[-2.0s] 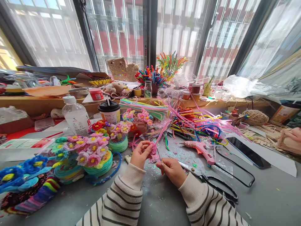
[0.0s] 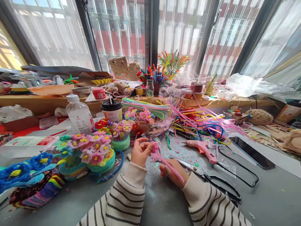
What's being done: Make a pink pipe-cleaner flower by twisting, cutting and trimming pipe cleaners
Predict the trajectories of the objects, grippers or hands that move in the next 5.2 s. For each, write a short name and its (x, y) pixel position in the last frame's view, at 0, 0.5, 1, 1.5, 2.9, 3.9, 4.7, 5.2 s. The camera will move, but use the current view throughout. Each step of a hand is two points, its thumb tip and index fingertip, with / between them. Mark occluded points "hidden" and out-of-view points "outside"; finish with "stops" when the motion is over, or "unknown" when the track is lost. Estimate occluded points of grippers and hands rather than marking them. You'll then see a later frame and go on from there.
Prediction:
small metal scissors: (160, 155) (162, 155) (161, 154) (161, 153) (162, 156) (162, 154) (170, 148) (170, 149)
right hand: (158, 164)/(161, 178) (159, 162)/(163, 175) (158, 162)/(165, 173) (161, 163)/(162, 176) (161, 160)/(162, 173) (161, 161)/(160, 174) (173, 145)/(172, 156) (167, 148)/(165, 159)

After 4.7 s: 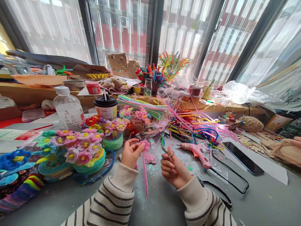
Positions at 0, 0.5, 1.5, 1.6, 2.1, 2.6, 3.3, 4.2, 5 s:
pink pipe-cleaner flower: (145, 146) (149, 149) (147, 149) (148, 149) (147, 150) (148, 150) (148, 149) (153, 153) (154, 156)
small metal scissors: (165, 151) (164, 152) (164, 153) (164, 152) (172, 142) (159, 156) (159, 156) hidden hidden
left hand: (146, 144)/(138, 141) (150, 148)/(141, 142) (148, 146)/(139, 142) (148, 147)/(139, 142) (148, 147)/(140, 142) (148, 147)/(140, 142) (148, 146)/(140, 142) (155, 153)/(147, 145) (155, 157)/(148, 148)
right hand: (168, 148)/(166, 160) (161, 151)/(159, 162) (162, 154)/(160, 156) (162, 153)/(161, 155) (170, 147)/(166, 153) (165, 153)/(164, 157) (164, 159)/(163, 158) (156, 157)/(154, 162) (156, 159)/(156, 167)

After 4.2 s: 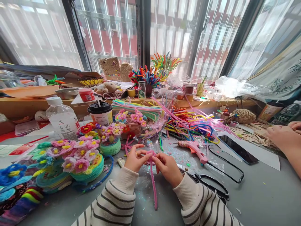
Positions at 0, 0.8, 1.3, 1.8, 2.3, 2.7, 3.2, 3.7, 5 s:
pink pipe-cleaner flower: (151, 154) (152, 158) (153, 157) (152, 158) (153, 161) (152, 159) (157, 152) (154, 154) (153, 156)
left hand: (152, 154)/(144, 147) (153, 158)/(146, 150) (155, 158)/(147, 149) (154, 160)/(146, 151) (155, 161)/(148, 151) (154, 160)/(146, 150) (154, 156)/(150, 145) (153, 154)/(148, 147) (154, 157)/(147, 148)
right hand: (153, 158)/(152, 163) (154, 160)/(155, 167) (156, 156)/(155, 160) (155, 160)/(154, 163) (156, 159)/(154, 159) (156, 160)/(154, 161) (161, 151)/(159, 152) (155, 155)/(154, 155) (156, 157)/(153, 156)

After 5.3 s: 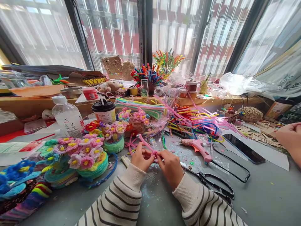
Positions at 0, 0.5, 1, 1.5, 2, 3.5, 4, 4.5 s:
pink pipe-cleaner flower: (156, 154) (156, 154) (156, 155) (155, 152) (154, 151) (159, 158) (159, 158) (149, 144)
left hand: (156, 155)/(149, 147) (157, 155)/(151, 148) (156, 155)/(150, 148) (156, 154)/(154, 152) (156, 153)/(154, 151) (160, 159)/(160, 159) (158, 158)/(157, 155) (148, 151)/(148, 142)
right hand: (159, 156)/(155, 155) (159, 155)/(156, 155) (159, 155)/(157, 158) (159, 155)/(155, 148) (160, 155)/(156, 153) (161, 152)/(162, 156) (164, 149)/(164, 151) (165, 149)/(165, 150)

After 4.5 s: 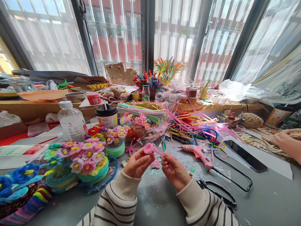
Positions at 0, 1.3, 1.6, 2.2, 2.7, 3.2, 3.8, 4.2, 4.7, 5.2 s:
pink pipe-cleaner flower: (150, 149) (158, 159) (158, 160) (159, 160) (159, 161) (159, 155) (158, 154) (150, 148) (150, 150) (158, 161)
left hand: (149, 156)/(149, 147) (162, 164)/(161, 167) (160, 163)/(161, 164) (162, 164)/(162, 167) (160, 164)/(163, 168) (161, 160)/(162, 162) (161, 160)/(161, 161) (153, 154)/(152, 151) (154, 155)/(152, 155) (163, 167)/(153, 168)
right hand: (166, 154)/(166, 155) (161, 158)/(159, 160) (158, 163)/(158, 160) (160, 159)/(160, 163) (161, 160)/(161, 163) (164, 157)/(162, 153) (162, 154)/(160, 156) (152, 166)/(152, 167) (155, 166)/(156, 168) (158, 166)/(161, 166)

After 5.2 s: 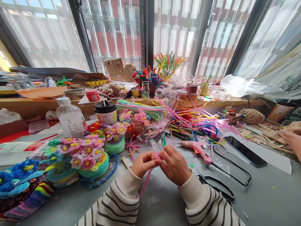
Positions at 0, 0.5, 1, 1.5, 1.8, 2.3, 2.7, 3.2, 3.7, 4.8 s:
pink pipe-cleaner flower: (157, 157) (158, 157) (155, 152) (157, 152) (156, 152) (153, 146) (153, 150) (155, 158) (156, 156) (140, 144)
left hand: (162, 162)/(152, 164) (160, 162)/(152, 165) (159, 156)/(153, 161) (160, 157)/(154, 161) (160, 157)/(154, 161) (155, 151)/(154, 152) (155, 153)/(150, 157) (160, 161)/(156, 164) (162, 164)/(157, 168) (146, 146)/(147, 145)
right hand: (158, 161)/(160, 162) (159, 156)/(156, 163) (238, 153)/(252, 145) (239, 152)/(248, 144) (239, 153)/(249, 141) (236, 140)/(243, 137) (155, 151)/(156, 150) (157, 152)/(157, 158) (157, 151)/(158, 157) (149, 165)/(147, 175)

